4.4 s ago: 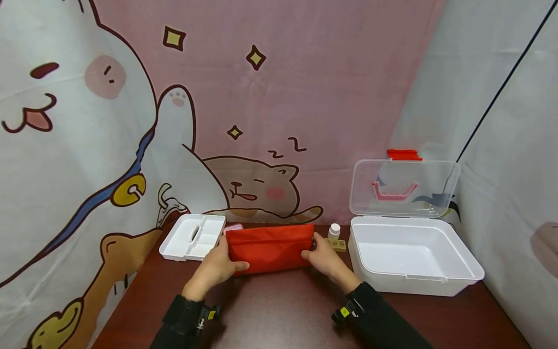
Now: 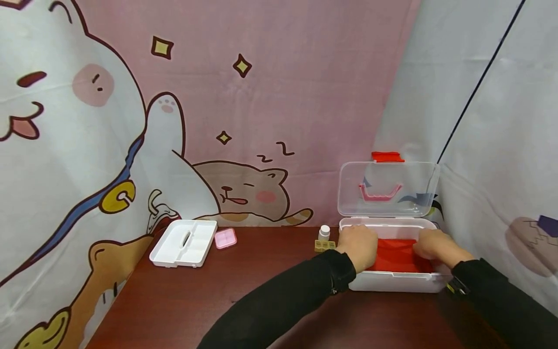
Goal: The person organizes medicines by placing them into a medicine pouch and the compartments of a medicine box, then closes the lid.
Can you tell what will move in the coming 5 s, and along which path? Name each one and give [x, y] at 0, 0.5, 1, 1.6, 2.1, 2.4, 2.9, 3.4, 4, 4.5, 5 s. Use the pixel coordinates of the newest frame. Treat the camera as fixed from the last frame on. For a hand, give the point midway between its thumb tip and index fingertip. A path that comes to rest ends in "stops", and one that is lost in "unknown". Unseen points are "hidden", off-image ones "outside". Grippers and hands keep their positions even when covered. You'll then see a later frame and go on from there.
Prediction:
white compartment tray: [184, 242] [184, 242] [184, 242] [184, 242] [187, 241] [186, 241] [185, 241] [183, 242] [216, 232] [268, 249] [280, 266]
left hand: [373, 249] [363, 242] [324, 234] [231, 237] [164, 253] [159, 260] [155, 269] [151, 267] [184, 256] [238, 276] [253, 292]

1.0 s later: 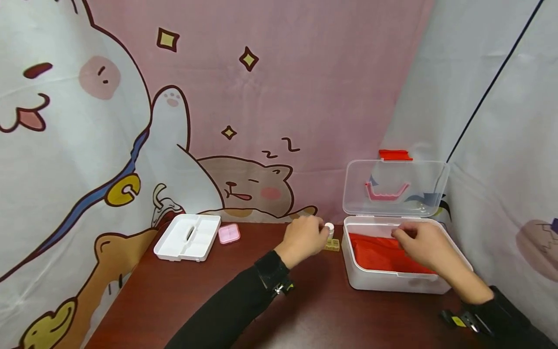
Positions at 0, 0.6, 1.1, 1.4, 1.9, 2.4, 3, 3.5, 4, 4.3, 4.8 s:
white compartment tray: [187, 237] [187, 237] [191, 236] [190, 236] [189, 236] [187, 237] [220, 228] [272, 246] [283, 263] stops
left hand: [328, 232] [234, 233] [168, 248] [163, 255] [159, 263] [155, 261] [188, 251] [242, 272] [256, 289] [255, 285] [236, 236]
right hand: [398, 239] [291, 280] [223, 263] [212, 258] [208, 263] [207, 264] [245, 251] [304, 272] [317, 286] stops

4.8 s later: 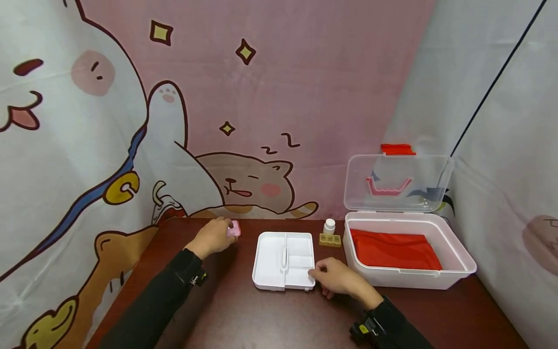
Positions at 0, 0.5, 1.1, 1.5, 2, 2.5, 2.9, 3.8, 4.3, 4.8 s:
small pink pill case: [234, 229] [233, 228] [249, 228] [272, 257] [273, 266] [272, 269] [271, 268] [267, 271] stops
small white medicine bottle: [330, 227] [330, 227] [330, 227] [330, 227] [330, 227] [330, 227] [330, 227] hidden hidden [309, 217]
left hand: [237, 233] [235, 231] [252, 232] [273, 259] [275, 269] [272, 272] [271, 271] [269, 267] [268, 267] [264, 259]
right hand: [316, 282] [316, 281] [316, 279] [316, 280] [317, 279] [316, 281] [315, 255] [326, 225] [326, 226] [307, 218]

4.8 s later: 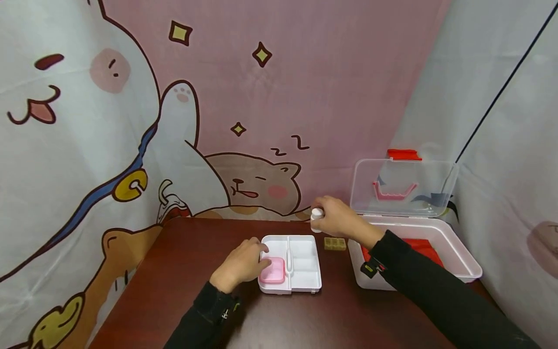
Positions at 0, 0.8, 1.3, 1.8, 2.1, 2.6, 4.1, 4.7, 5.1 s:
small white medicine bottle: [317, 219] [300, 277] [300, 278] [305, 277] stops
yellow pill blister pack: [335, 243] [335, 243] [335, 243] [335, 243] [335, 243] [332, 246] hidden [296, 242] [297, 246]
right hand: [315, 220] [304, 278] [303, 280] [312, 253] [324, 232] [328, 235] [324, 233] [302, 246] [302, 248]

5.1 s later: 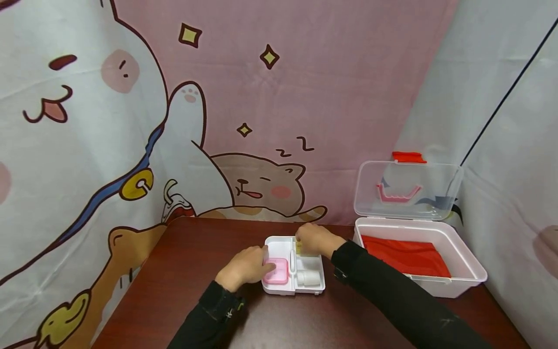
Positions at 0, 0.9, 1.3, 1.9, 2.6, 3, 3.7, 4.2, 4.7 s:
white compartment tray: [294, 265] [294, 265] [293, 265] [293, 264] [311, 243] [351, 233] [400, 236] [402, 241] [402, 242]
yellow pill blister pack: [301, 247] [414, 224] stops
left hand: [273, 260] [265, 252] [268, 259] [267, 262] [284, 238] [321, 230] [365, 239] [368, 245] [369, 247]
right hand: [306, 249] [324, 246] [323, 258] [322, 262] [343, 239] [381, 228] [432, 228] [435, 232] [436, 233]

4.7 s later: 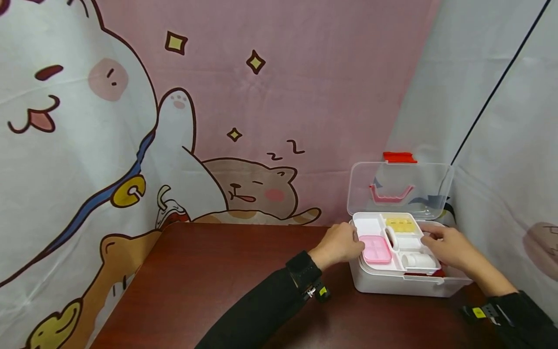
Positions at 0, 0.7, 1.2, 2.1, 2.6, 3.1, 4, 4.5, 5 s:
left hand: [361, 248] [361, 245] [362, 244] [360, 249] [359, 252] [360, 245] [364, 204] [363, 206] [343, 208]

